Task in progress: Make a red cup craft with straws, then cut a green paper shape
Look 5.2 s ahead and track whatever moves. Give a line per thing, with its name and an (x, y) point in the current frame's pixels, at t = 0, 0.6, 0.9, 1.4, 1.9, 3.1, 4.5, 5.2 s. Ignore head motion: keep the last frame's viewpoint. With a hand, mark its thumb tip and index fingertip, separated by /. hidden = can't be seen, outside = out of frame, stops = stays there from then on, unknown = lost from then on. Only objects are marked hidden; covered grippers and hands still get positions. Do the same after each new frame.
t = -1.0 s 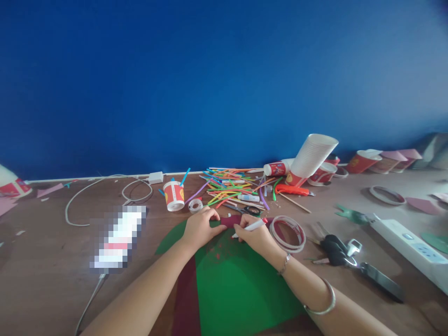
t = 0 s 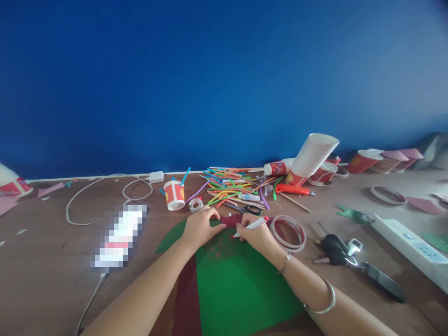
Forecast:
white marker with red end: (251, 227) (249, 234) (248, 234) (247, 235) (248, 234) (249, 233) (247, 233) (256, 222)
left hand: (226, 225)/(217, 220) (227, 230)/(215, 218) (227, 230)/(215, 218) (227, 229)/(215, 217) (227, 229)/(215, 218) (223, 224)/(215, 218) (219, 217)/(215, 218) (217, 214)/(214, 219)
right hand: (237, 225)/(244, 231) (233, 233)/(241, 238) (233, 233)/(240, 239) (233, 235)/(240, 241) (233, 232)/(241, 239) (234, 232)/(242, 238) (232, 233)/(239, 239) (239, 218)/(248, 227)

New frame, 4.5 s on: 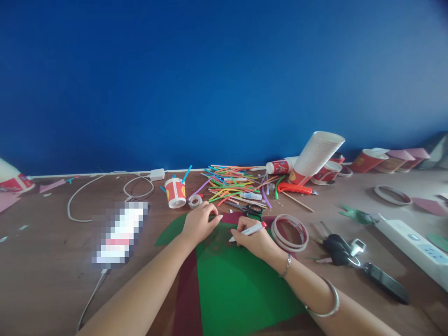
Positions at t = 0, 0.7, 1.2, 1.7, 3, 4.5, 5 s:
white marker with red end: (249, 231) (258, 221) (256, 225) (255, 229) (254, 225) (257, 227) (256, 229)
right hand: (233, 232)/(241, 238) (241, 217)/(249, 226) (240, 225)/(249, 231) (239, 232)/(248, 236) (239, 225)/(248, 231) (245, 230)/(252, 232) (244, 233)/(251, 234)

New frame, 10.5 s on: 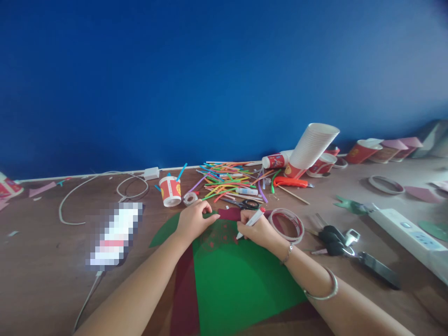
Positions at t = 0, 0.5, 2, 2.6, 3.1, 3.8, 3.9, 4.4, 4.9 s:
white marker with red end: (251, 223) (251, 222) (253, 217) (254, 217) (254, 221) (253, 219) (253, 218) (255, 218) (244, 231)
left hand: (218, 216)/(209, 215) (218, 215)/(209, 214) (216, 211)/(215, 215) (222, 220)/(218, 217) (223, 223)/(217, 218) (223, 221)/(218, 219) (222, 220)/(218, 217) (220, 219)/(211, 225) (220, 218)/(211, 225)
right hand: (240, 226)/(246, 229) (239, 225)/(246, 229) (239, 215)/(247, 223) (237, 214)/(245, 223) (236, 218)/(243, 225) (235, 216)/(241, 224) (235, 216)/(241, 225) (237, 215)/(243, 223) (229, 232)/(236, 235)

